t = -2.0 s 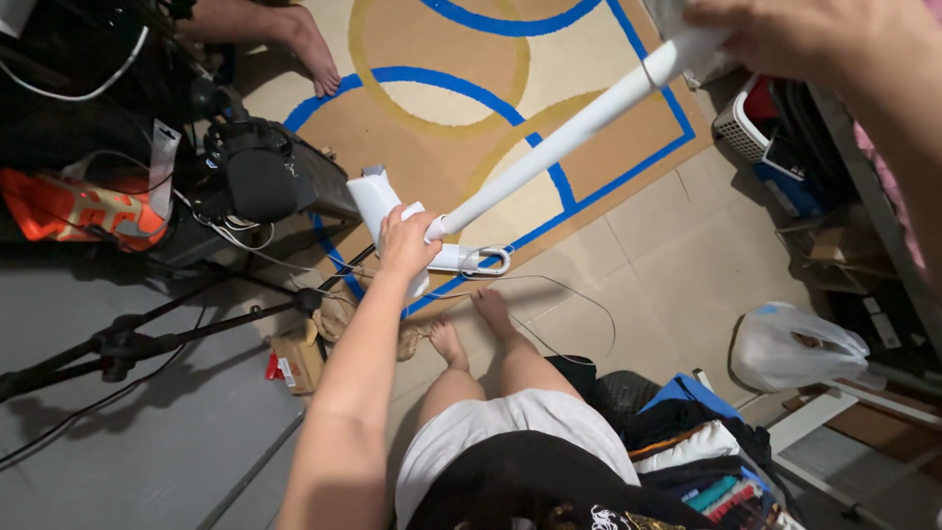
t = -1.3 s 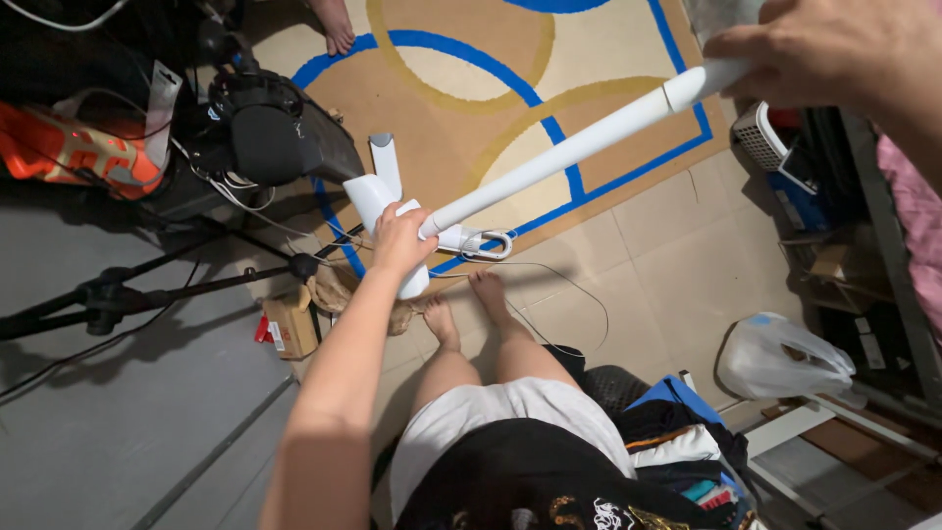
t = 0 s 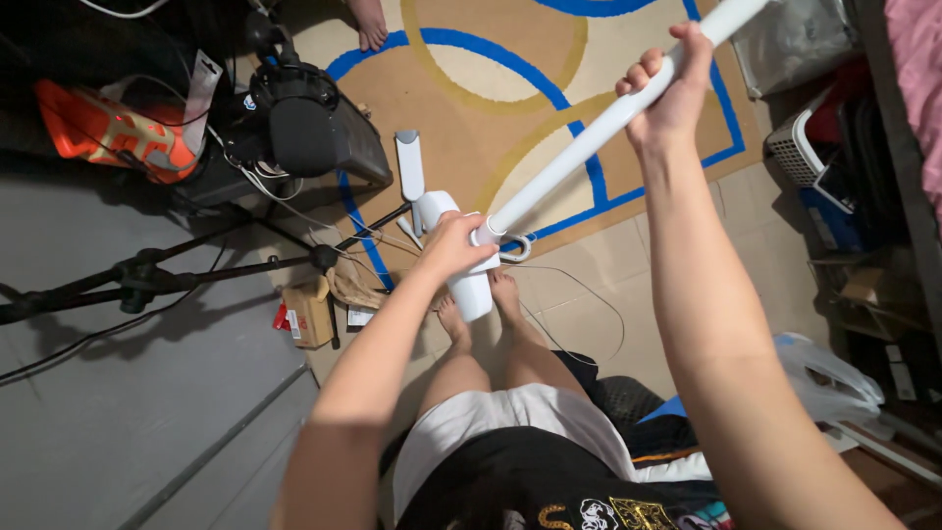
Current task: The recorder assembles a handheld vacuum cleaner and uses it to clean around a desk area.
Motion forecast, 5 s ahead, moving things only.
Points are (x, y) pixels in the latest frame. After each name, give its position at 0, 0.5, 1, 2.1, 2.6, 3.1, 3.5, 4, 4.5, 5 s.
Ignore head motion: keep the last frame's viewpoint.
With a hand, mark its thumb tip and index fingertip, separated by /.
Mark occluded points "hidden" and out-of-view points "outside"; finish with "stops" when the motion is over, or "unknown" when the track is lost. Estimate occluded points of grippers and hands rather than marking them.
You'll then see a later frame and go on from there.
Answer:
white vacuum floor nozzle: (453, 255) (405, 264) (378, 279) (449, 188) (481, 180) (477, 233) (461, 259) (530, 213) (607, 142) (579, 149)
white vacuum extension tube: (618, 115) (584, 115) (572, 134) (512, 144) (523, 156) (500, 169) (475, 206) (583, 209) (644, 187) (616, 172)
white corded handheld vacuum body: (500, 247) (500, 247) (500, 247) (500, 247) (494, 241) (514, 202) (587, 197) (846, 271) outside outside
left hand: (493, 251)/(489, 223) (464, 254)/(452, 233) (422, 280)/(416, 257) (516, 149)/(509, 145) (524, 164)/(518, 165) (509, 180)/(505, 176) (493, 211)/(484, 207) (583, 223)/(594, 210) (675, 210)/(678, 208) (643, 190)/(651, 186)
right hand: (692, 28)/(673, 34) (595, 70)/(591, 87) (540, 134)/(546, 141) (526, 234)/(542, 225) (520, 248)/(523, 244) (520, 201)/(519, 189) (613, 207)/(612, 189) outside outside outside

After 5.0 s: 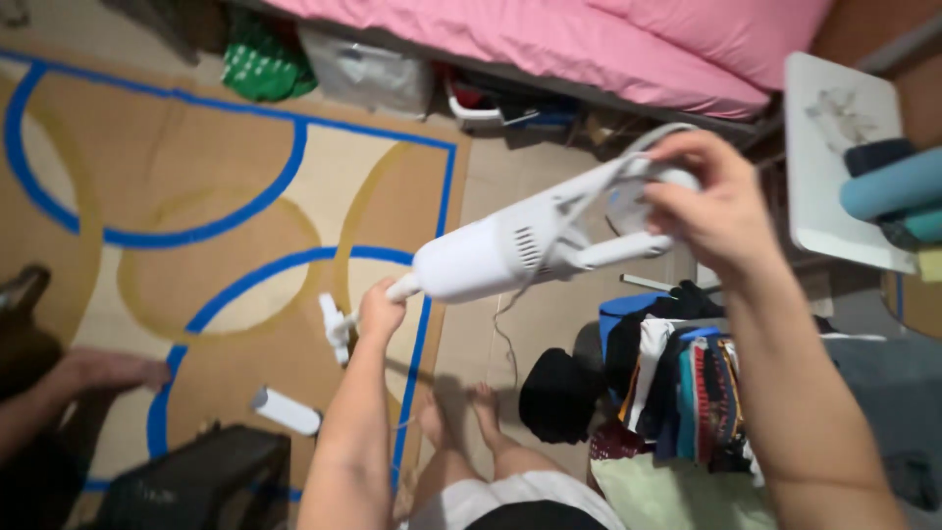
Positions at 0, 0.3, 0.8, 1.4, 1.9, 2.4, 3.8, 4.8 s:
white vacuum floor nozzle: (334, 327) (334, 333) (335, 333) (334, 336) (330, 335) (337, 338) (303, 298) (315, 330)
white vacuum extension tube: (374, 306) (370, 314) (368, 313) (368, 322) (370, 321) (385, 326) (358, 303) (363, 321)
white corded handheld vacuum body: (530, 243) (476, 230) (478, 235) (483, 265) (493, 256) (518, 285) (472, 294) (462, 293)
left hand: (401, 294)/(404, 285) (391, 306)/(389, 297) (403, 299)/(397, 290) (400, 311)/(402, 296) (420, 310)/(414, 307) (437, 318)/(435, 313) (421, 312)/(419, 310) (427, 326)/(396, 279)
right hand: (654, 189)/(661, 151) (567, 178)/(559, 150) (556, 171)/(530, 152) (571, 209)/(540, 196) (561, 186)/(546, 181) (622, 316)/(591, 231) (526, 337)/(525, 286) (505, 327)/(502, 227)

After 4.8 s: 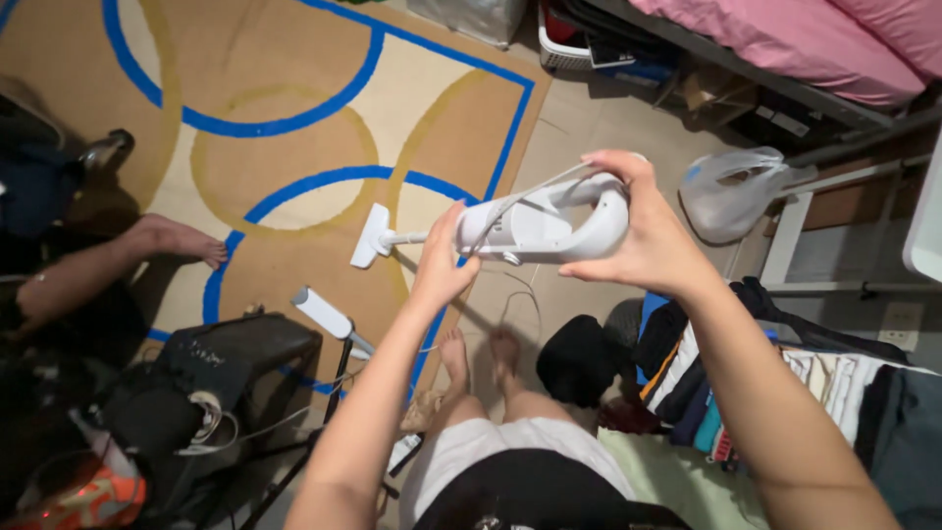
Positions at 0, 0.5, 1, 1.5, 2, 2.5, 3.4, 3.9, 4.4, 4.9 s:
white vacuum floor nozzle: (371, 236) (353, 249) (335, 218) (358, 200) (355, 224) (387, 276) (332, 376) (293, 374) (291, 384) (327, 358)
white vacuum extension tube: (418, 237) (401, 246) (381, 228) (392, 209) (397, 226) (427, 269) (366, 359) (331, 356) (347, 354) (365, 351)
white corded handheld vacuum body: (533, 225) (507, 222) (518, 251) (489, 235) (497, 215) (514, 233) (433, 297) (403, 291) (389, 275) (441, 315)
left hand: (477, 259)/(455, 205) (424, 250)/(435, 214) (439, 246)/(442, 233) (432, 226)/(433, 218) (450, 253)/(439, 216) (435, 258)/(430, 247) (623, 414)/(603, 392) (471, 341)/(460, 322) (428, 297)/(416, 296) (496, 338)/(448, 343)
right hand: (566, 273)/(593, 163) (527, 263)/(598, 144) (521, 289)/(565, 172) (485, 255)/(541, 149) (513, 258)/(547, 156) (549, 280)/(573, 220) (467, 257)/(489, 200) (511, 160)/(514, 143) unknown

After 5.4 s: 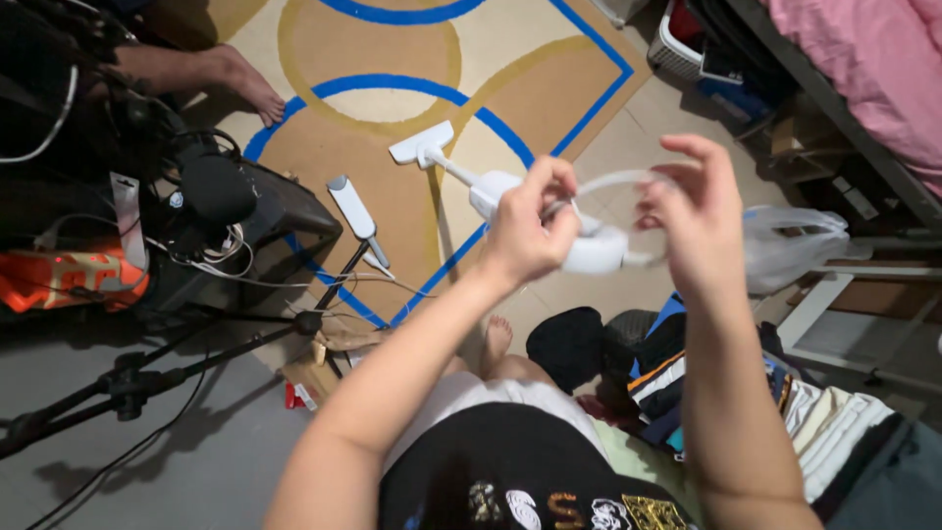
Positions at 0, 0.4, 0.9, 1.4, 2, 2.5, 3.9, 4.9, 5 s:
white vacuum floor nozzle: (422, 143) (415, 138) (418, 111) (396, 108) (386, 96) (404, 90) (393, 82) (397, 94) (399, 95)
white vacuum extension tube: (458, 172) (455, 173) (440, 153) (429, 165) (424, 150) (440, 116) (409, 124) (428, 137) (432, 139)
white corded handheld vacuum body: (542, 218) (541, 235) (513, 253) (483, 276) (496, 265) (508, 159) (453, 193) (485, 209) (490, 207)
left hand: (562, 215)/(573, 192) (565, 187)/(576, 169) (525, 153)/(546, 136) (487, 245)/(461, 231) (464, 218)/(472, 196) (460, 184)/(461, 186) (437, 187)/(476, 189) (478, 230)/(535, 234) (487, 231)/(539, 232)
right hand: (659, 187)/(674, 146) (579, 294)/(586, 261) (525, 336)/(545, 319) (487, 376)/(503, 340) (534, 359)/(527, 339) (553, 222)/(543, 195) (459, 285)/(478, 212) (497, 256)/(517, 226) (504, 249)/(524, 221)

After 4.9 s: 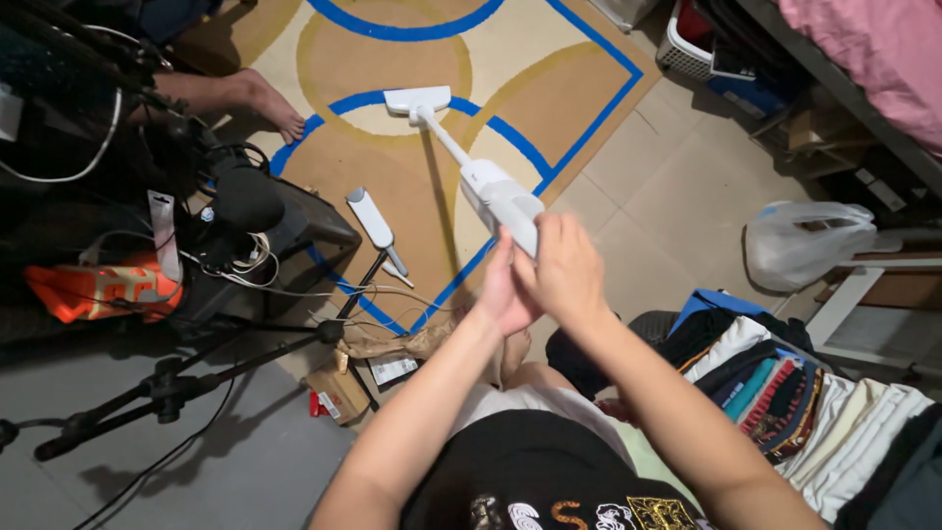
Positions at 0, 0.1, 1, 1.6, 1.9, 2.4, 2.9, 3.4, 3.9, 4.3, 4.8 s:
white vacuum floor nozzle: (418, 100) (419, 102) (433, 123) (487, 105) (512, 109) (515, 99) (513, 104) (462, 119) (406, 98) (401, 99) (472, 150)
white vacuum extension tube: (447, 140) (451, 142) (497, 166) (539, 125) (544, 121) (546, 117) (546, 131) (513, 161) (456, 155) (458, 156) (531, 175)
white corded handheld vacuum body: (503, 206) (508, 205) (632, 245) (653, 157) (628, 128) (608, 146) (635, 173) (617, 247) (538, 257) (558, 257) (668, 236)
left hand: (497, 228)/(553, 230) (506, 229)/(557, 229) (508, 216)/(513, 186) (577, 191)/(575, 154) (572, 170)/(565, 136) (550, 174)/(557, 161) (565, 184)/(568, 175) (541, 232)/(525, 198) (506, 227)/(505, 219) (519, 231)/(511, 224) (588, 259)/(584, 202)
right hand: (518, 251)/(536, 221) (524, 244)/(542, 216) (681, 288)/(675, 247) (730, 161)/(698, 125) (723, 104)/(703, 66) (697, 116)/(692, 82) (717, 135)/(714, 109) (680, 269)/(675, 244) (564, 298)/(560, 254) (590, 296)/(580, 253) (732, 260)/(711, 208)

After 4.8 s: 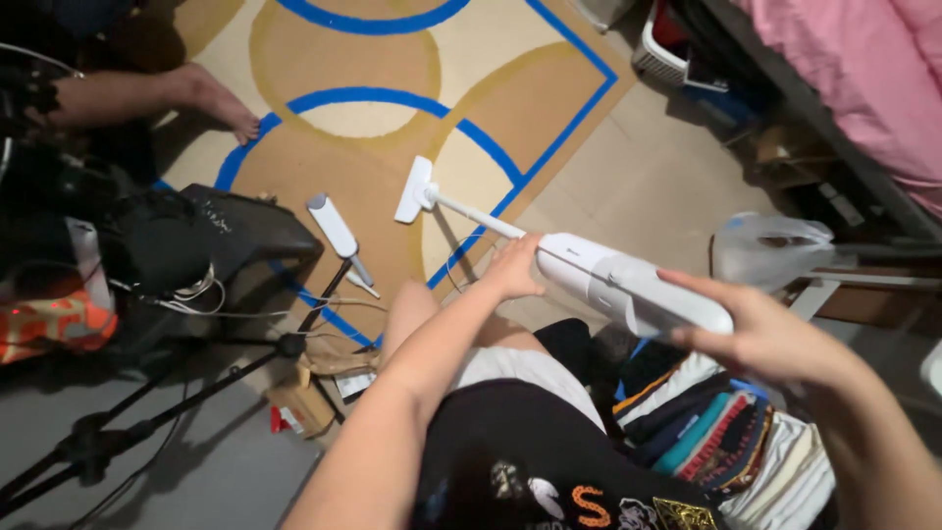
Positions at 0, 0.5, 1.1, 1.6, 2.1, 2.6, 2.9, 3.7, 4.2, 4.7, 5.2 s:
white vacuum floor nozzle: (417, 190) (445, 177) (430, 183) (423, 207) (369, 166) (277, 132) (236, 109) (254, 42) (258, 73) (171, 127) (153, 137)
white vacuum extension tube: (480, 216) (500, 197) (488, 205) (485, 223) (428, 219) (329, 185) (296, 168) (299, 130) (306, 156) (206, 182) (181, 188)
white corded handheld vacuum body: (618, 287) (610, 237) (608, 249) (611, 256) (528, 308) (404, 268) (372, 261) (341, 265) (350, 275) (235, 277) (204, 281)
left hand: (543, 295)/(541, 235) (557, 256)/(548, 205) (555, 258)/(535, 210) (556, 264)/(518, 217) (486, 270)/(483, 248) (393, 252)/(395, 234) (269, 273)/(275, 279) (75, 268)/(59, 266) (52, 279)/(41, 277) (30, 292)/(0, 285) (25, 273)/outside
right hand: (672, 339)/(656, 275) (685, 282)/(631, 219) (701, 325)/(627, 289) (701, 330)/(645, 304) (550, 393)/(533, 347) (385, 326)/(393, 292) (391, 317)/(397, 284) (339, 300)/(365, 269) (346, 303)/(367, 270) (223, 297)/(253, 255) (189, 299)/(222, 259)

